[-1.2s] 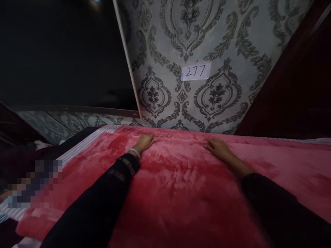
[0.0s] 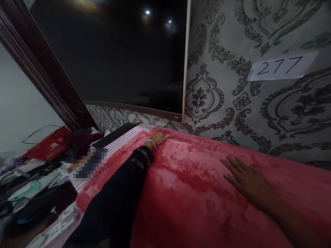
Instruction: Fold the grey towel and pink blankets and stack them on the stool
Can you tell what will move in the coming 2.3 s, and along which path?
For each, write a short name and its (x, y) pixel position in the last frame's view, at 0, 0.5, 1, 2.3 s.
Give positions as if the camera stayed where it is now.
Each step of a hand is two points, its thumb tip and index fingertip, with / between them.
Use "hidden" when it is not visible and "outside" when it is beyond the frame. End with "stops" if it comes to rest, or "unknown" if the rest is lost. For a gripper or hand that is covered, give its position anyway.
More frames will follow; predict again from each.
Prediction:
pink fleece blanket: (217, 203) (218, 202) (222, 200) (228, 218)
left hand: (168, 135)/(165, 139) (158, 130)/(154, 134) (151, 126)/(146, 131) (184, 158)/(184, 145)

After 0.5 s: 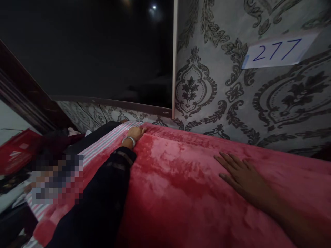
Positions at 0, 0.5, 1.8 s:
pink fleece blanket: (212, 200) (215, 196) (226, 222)
left hand: (146, 129)/(142, 133) (137, 124)/(132, 130) (176, 159)/(175, 144)

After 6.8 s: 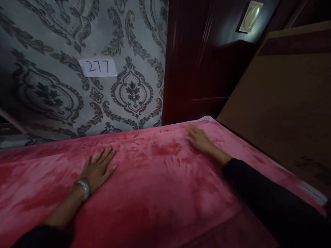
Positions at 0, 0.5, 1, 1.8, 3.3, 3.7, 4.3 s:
pink fleece blanket: (132, 189) (134, 196) (136, 203) (114, 208) (117, 182) (129, 172) (129, 173)
left hand: (113, 165)/(114, 152) (114, 168)/(115, 153) (119, 169)/(118, 154) (55, 175)/(57, 164) unknown

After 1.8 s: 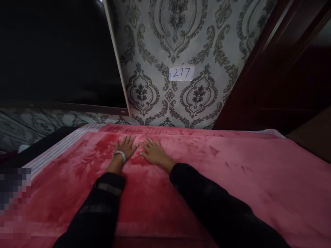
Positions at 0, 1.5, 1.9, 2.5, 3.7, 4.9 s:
pink fleece blanket: (173, 183) (176, 164) (189, 159) (189, 160) (184, 159) (189, 162)
right hand: (138, 152)/(139, 142) (235, 147)/(232, 138) (285, 157)/(278, 149) (300, 176)/(294, 163) outside outside

